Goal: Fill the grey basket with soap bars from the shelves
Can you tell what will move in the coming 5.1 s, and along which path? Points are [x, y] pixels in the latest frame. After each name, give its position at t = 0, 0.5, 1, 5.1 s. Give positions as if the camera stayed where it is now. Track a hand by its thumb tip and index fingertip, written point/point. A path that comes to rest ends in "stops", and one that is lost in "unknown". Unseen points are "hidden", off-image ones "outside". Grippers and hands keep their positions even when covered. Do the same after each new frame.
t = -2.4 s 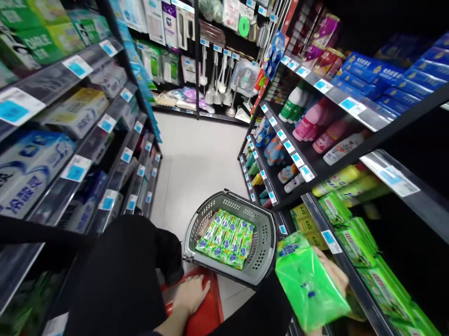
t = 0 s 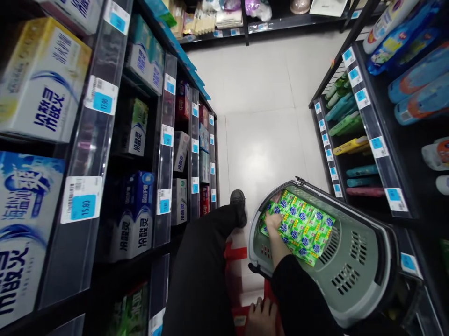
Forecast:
left hand: [278, 295]/[276, 278] [254, 217]/[257, 210] [262, 215]/[261, 208] [336, 310]/[332, 293]

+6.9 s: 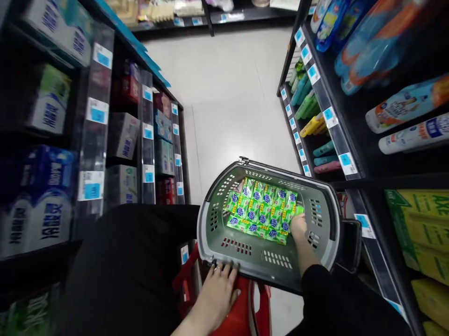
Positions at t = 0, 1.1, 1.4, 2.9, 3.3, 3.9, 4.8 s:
green wrapped soap bar: hidden hidden hidden [262, 228] [244, 191] [263, 206] [266, 215]
left hand: [237, 290]/[239, 264] [242, 290]/[245, 265] [240, 289]/[243, 266] [248, 303]/[246, 287] [252, 303]/[256, 285] [231, 232]/[241, 230] [235, 204]/[238, 196]
right hand: [290, 215]/[298, 214] [304, 238]/[303, 230] outside [263, 228]/[269, 224] [236, 185]/[250, 187] [259, 203]/[266, 201] [241, 229]/[247, 205]

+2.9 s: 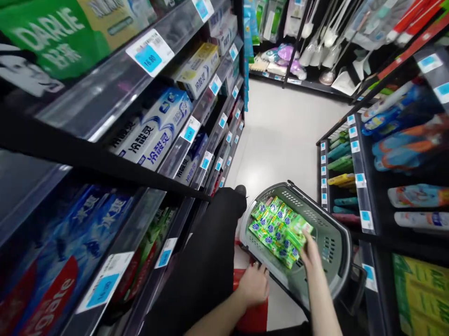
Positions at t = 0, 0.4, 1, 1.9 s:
green wrapped soap bar: [298, 231] [276, 203] [285, 222] [283, 232]
left hand: [270, 283]/[267, 274] [266, 290]/[268, 281] [269, 227]/[272, 230] [262, 212]/[264, 207]
right hand: [302, 231]/[303, 232] [272, 196]/[281, 203] [284, 219]/[287, 220] [260, 235]/[270, 217]

